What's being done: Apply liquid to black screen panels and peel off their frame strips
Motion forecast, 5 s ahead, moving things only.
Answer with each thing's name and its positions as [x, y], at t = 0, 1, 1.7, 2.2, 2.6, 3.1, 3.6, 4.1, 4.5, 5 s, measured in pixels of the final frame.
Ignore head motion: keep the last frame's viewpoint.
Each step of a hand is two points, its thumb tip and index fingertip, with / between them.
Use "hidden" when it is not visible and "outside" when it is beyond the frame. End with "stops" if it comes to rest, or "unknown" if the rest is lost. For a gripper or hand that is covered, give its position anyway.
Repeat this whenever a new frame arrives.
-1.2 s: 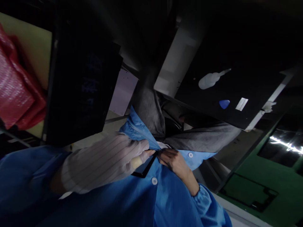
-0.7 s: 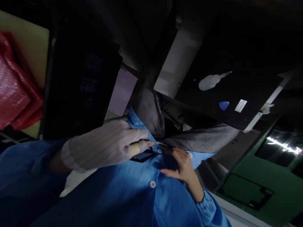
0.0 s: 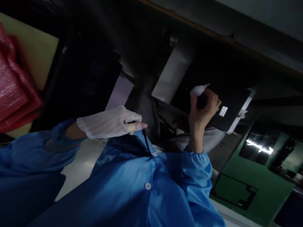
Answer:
small white squeeze bottle: [198, 91] [184, 159] [205, 94] stops
left hand: [144, 125]/[124, 130] [153, 116]/[130, 112] [149, 116]/[128, 112] [155, 119]/[130, 119] [150, 117]/[131, 122] [152, 121]/[132, 118] [147, 117]/[131, 117] [155, 118]/[129, 117] [148, 126]/[130, 122] unknown
right hand: [194, 93]/[201, 92] [180, 160]/[185, 158] [198, 106]/[212, 102] [149, 155]/[149, 158] [150, 157]/[150, 163] stops

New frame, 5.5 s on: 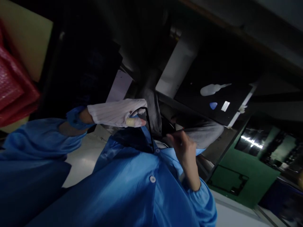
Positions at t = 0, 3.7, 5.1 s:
black screen panel: [137, 134] [257, 181] hidden
left hand: [146, 120]/[137, 115] [221, 157]/[200, 144] [157, 122]/[162, 121]
right hand: [168, 133]/[170, 137] [248, 197]/[240, 183] unknown

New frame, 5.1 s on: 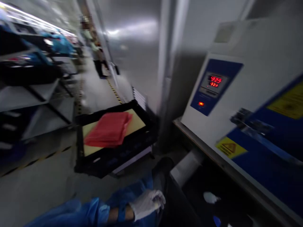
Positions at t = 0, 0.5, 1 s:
red bubble wrap bag: [108, 129] [107, 125] [107, 117]
left hand: [161, 203]/[164, 205] [112, 134]/[111, 130] [99, 132]/[100, 131]

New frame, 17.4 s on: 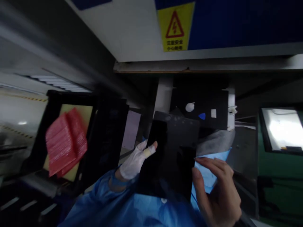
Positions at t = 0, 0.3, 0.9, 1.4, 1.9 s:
black screen panel: [170, 156] [154, 142] [158, 140] [165, 155] [170, 154]
left hand: [161, 144]/[156, 153] [144, 129]/[143, 136] [146, 132]/[149, 136] [153, 142]/[152, 151] [164, 155]/[163, 153]
right hand: [195, 165]/[194, 162] [163, 175]/[167, 168] [150, 171]/[146, 179] [155, 182]/[149, 185] [162, 178]/[159, 180]

